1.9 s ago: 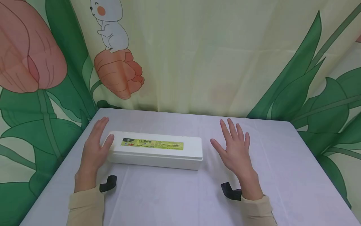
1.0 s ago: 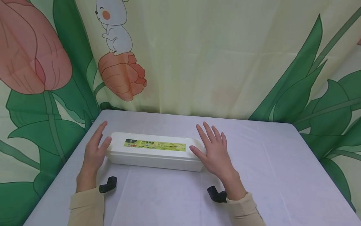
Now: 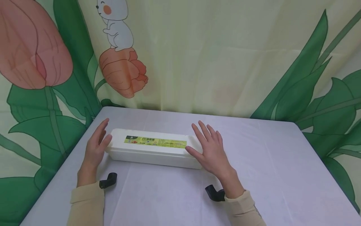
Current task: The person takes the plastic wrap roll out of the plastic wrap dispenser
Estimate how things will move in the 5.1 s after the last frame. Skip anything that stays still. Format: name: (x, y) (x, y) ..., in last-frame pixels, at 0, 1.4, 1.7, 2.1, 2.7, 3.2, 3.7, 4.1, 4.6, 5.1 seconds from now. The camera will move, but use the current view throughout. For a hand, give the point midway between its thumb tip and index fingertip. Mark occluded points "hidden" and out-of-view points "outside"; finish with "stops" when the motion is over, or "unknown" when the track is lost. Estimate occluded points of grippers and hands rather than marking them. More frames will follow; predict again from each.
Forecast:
white dispenser lid with green label: (157, 143) (157, 143) (157, 143) (157, 143) (155, 141) (154, 141) (155, 141) (158, 137) (166, 131) (180, 121)
left hand: (111, 126) (115, 137) (116, 139) (119, 140) unknown
right hand: (192, 137) (181, 147) (181, 147) (182, 148) (182, 147) (182, 147) (182, 148) (186, 145) (195, 140) (208, 135)

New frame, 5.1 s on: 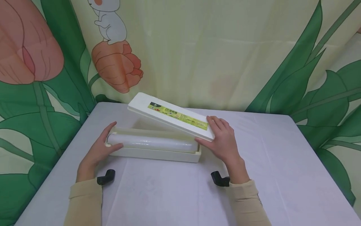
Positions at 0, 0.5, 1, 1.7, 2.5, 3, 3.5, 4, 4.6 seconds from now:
white dispenser lid with green label: (175, 116) (188, 113) (205, 115) (220, 124) (238, 131) (249, 134) (255, 137) (257, 142) (256, 148)
right hand: (204, 130) (216, 129) (231, 133) (245, 143) (261, 152) (272, 155) (278, 158) (280, 163) (276, 167)

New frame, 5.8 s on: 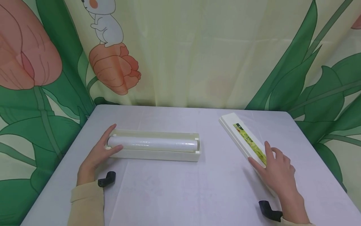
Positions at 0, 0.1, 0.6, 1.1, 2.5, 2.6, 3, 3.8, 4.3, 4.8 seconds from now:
right hand: (260, 151) (258, 149) (243, 141) (231, 136) (195, 138) (193, 139) (187, 141) (183, 144) stops

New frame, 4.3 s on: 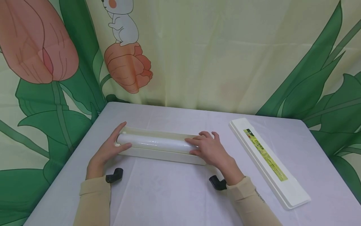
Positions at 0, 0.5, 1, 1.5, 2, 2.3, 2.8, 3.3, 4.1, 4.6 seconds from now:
plastic wrap roll: (161, 143) (161, 143) (161, 142) (161, 142) (161, 142) (162, 142) (162, 141) (165, 139) (172, 137) (176, 136)
right hand: (191, 147) (190, 148) (190, 146) (189, 146) (186, 147) (183, 148) (184, 145) (189, 145) (195, 145) (198, 143)

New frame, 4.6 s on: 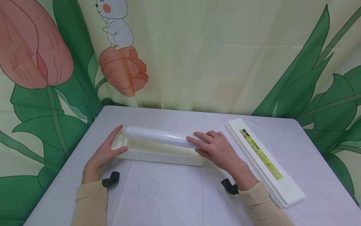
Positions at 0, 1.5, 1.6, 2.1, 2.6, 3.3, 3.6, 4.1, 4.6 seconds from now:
plastic wrap roll: (172, 137) (186, 135) (186, 135) (190, 135) (194, 136) (198, 137) (200, 137) (203, 138) (205, 139)
right hand: (194, 145) (208, 147) (209, 147) (212, 148) (215, 149) (218, 149) (220, 150) (224, 151) (226, 153)

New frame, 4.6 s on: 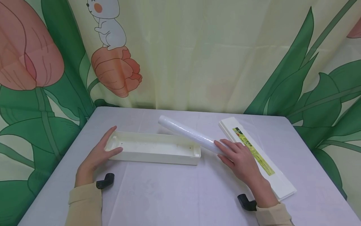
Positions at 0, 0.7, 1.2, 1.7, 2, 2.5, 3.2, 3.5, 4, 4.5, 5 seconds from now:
plastic wrap roll: (199, 137) (204, 138) (207, 138) (211, 139) (214, 140) (218, 141) (222, 144) (225, 145) (228, 145) (229, 146) (228, 149)
right hand: (220, 150) (225, 152) (228, 151) (233, 153) (236, 154) (237, 154) (242, 158) (244, 158) (246, 158) (247, 159) (242, 163)

